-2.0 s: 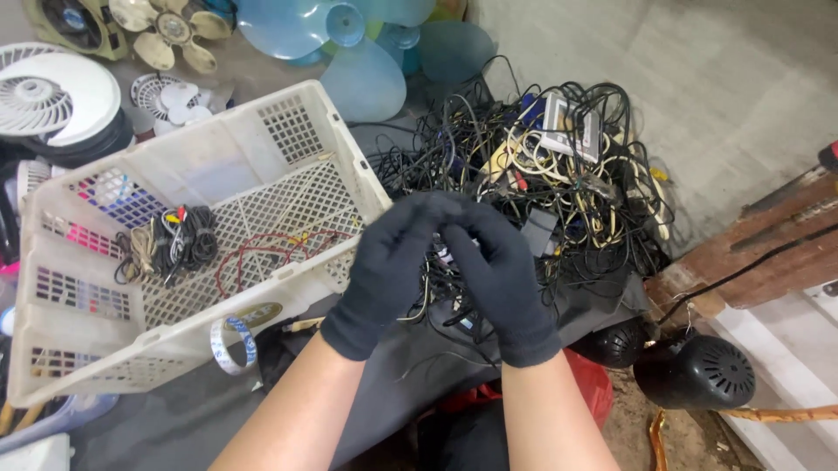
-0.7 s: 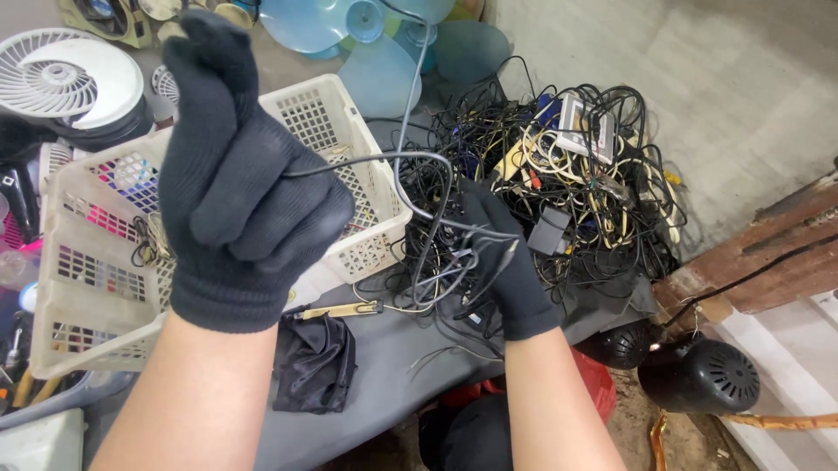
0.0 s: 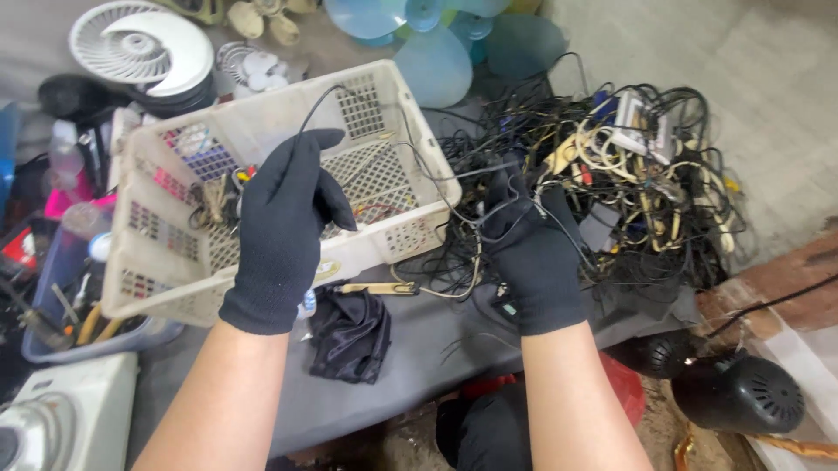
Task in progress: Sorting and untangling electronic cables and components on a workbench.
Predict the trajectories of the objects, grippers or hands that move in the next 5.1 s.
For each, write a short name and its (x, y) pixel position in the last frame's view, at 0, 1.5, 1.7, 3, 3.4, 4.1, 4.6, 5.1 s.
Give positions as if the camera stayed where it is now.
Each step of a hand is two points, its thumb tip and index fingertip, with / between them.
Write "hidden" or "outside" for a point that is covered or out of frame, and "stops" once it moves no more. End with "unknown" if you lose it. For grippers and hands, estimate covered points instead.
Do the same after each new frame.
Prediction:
thin black cable: (409, 137) (144, 347) (148, 352) (214, 283) (229, 273) (200, 298) (174, 294) (124, 317)
left hand: (306, 143)/(344, 136) (111, 343)/(96, 330) (112, 353)/(107, 323) (87, 328)/(96, 309) (74, 325)/(90, 298) outside outside outside
right hand: (550, 184)/(516, 170) (215, 435)/(185, 365) (209, 386)/(227, 294) (364, 216)/(365, 206) (367, 221)/(353, 211) (390, 238)/(364, 212) (379, 206)/(382, 205) (328, 228)/(320, 219)

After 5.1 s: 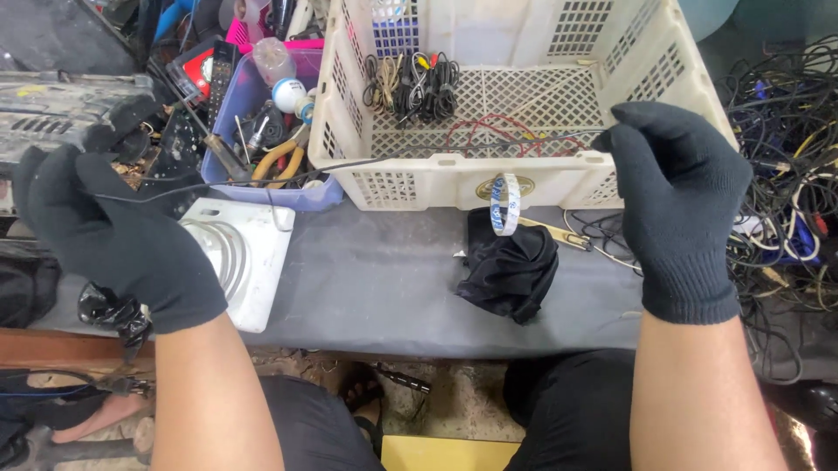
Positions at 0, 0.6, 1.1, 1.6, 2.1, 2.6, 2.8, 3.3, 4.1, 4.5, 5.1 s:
thin black cable: (373, 160) (412, 116) (395, 102) (403, 106) (393, 116) (381, 118) (377, 115) (352, 109) (350, 122) (344, 115) (328, 115)
black cloth: (508, 270) (508, 270) (508, 270) (508, 270) (508, 270) (508, 270) (508, 270) (508, 270) (504, 274) (523, 313) (405, 213)
left hand: (90, 167)/(83, 157) (267, 206)/(244, 123) (465, 209)/(478, 178) (484, 193)/(499, 178) (425, 157)/(431, 146) (494, 214)/(487, 217) (482, 202)/(481, 194) (476, 197)/(483, 184) (474, 235)/(464, 237) (442, 219)/(437, 211) (384, 198)/(386, 183)
right hand: (620, 131)/(618, 117) (621, 129)/(610, 111) (570, 172)/(556, 161) (562, 201)/(556, 211) (584, 201)/(576, 193) (546, 234)/(515, 223) (546, 216)/(531, 188) (542, 194)/(519, 195) (505, 254)/(520, 241) (508, 262)/(517, 273) (424, 190)/(410, 179)

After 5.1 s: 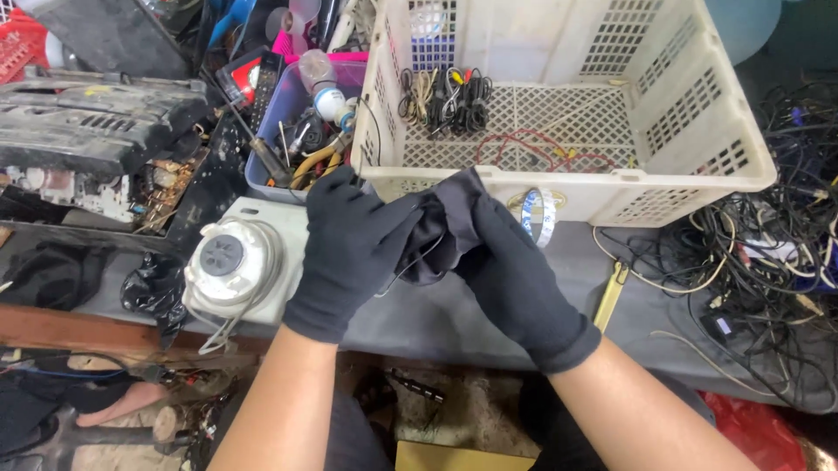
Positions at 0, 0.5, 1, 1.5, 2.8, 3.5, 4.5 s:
thin black cable: (375, 128) (412, 95) (419, 104) (442, 109) (454, 127) (446, 77) (583, 117)
black cloth: (443, 225) (545, 134) (691, 155) (689, 195) (663, 269) (659, 171) (707, 198)
left hand: (420, 209)/(424, 195) (507, 141)/(505, 129) (598, 159)/(592, 159) (652, 175)/(665, 166) (627, 132)/(577, 178) (698, 235)/(644, 233) (712, 310)/(669, 321)
right hand: (462, 204)/(446, 192) (548, 132)/(562, 96) (733, 148)/(717, 116) (710, 178)/(699, 152) (656, 235)/(633, 226) (659, 229)/(656, 199) (706, 206)/(709, 209)

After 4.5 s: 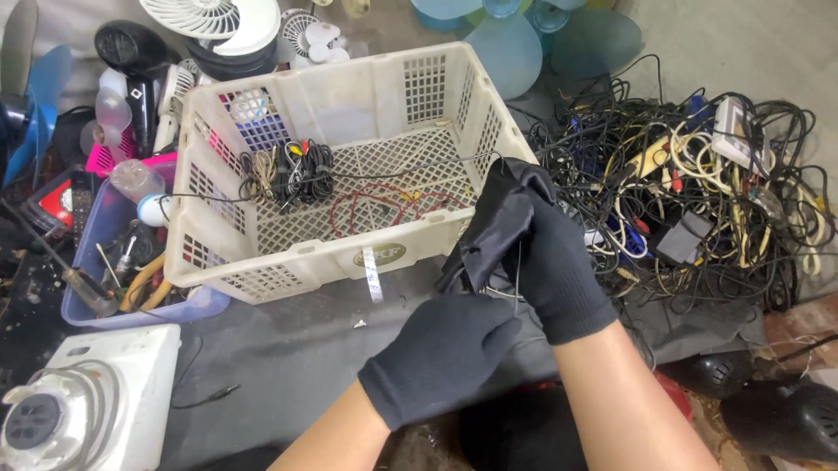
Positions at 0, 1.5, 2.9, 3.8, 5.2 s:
thin black cable: (373, 178) (400, 193) (459, 320) (446, 232) (451, 231)
black cloth: (498, 220) (486, 211) (513, 217) (520, 216) (648, 197)
left hand: (513, 322)/(488, 341) (468, 334)/(476, 341) (478, 332)/(461, 370) (367, 257)/(359, 248) (470, 330)/(478, 283)
right hand: (504, 225)/(508, 226) (509, 196)/(499, 190) (505, 231)/(510, 203) (515, 210)/(520, 203) (666, 218)/(668, 222)

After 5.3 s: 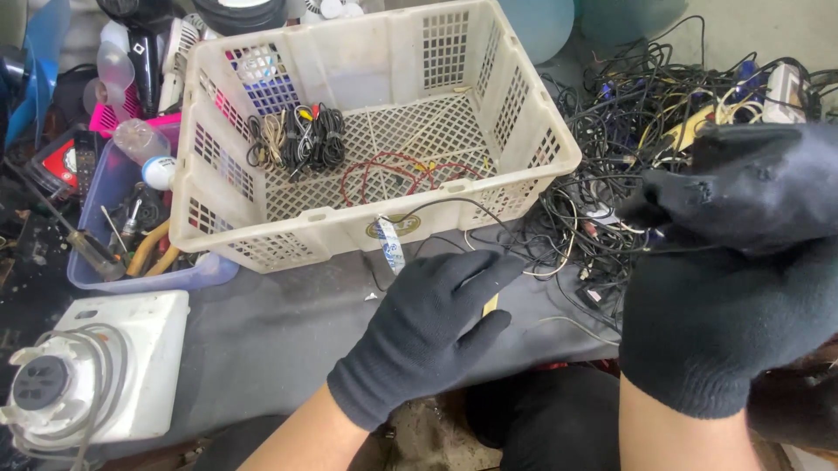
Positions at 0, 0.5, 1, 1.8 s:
thin black cable: (471, 203) (481, 210) (515, 251) (494, 265)
black cloth: (746, 186) (705, 165) (674, 171) (519, 190)
left hand: (507, 313)/(518, 261) (468, 273)/(472, 243) (486, 287)/(489, 231) (479, 287)/(486, 272)
right hand: (786, 198)/(716, 164) (759, 151)/(752, 128) (692, 176)/(671, 154) (507, 199)/(522, 172)

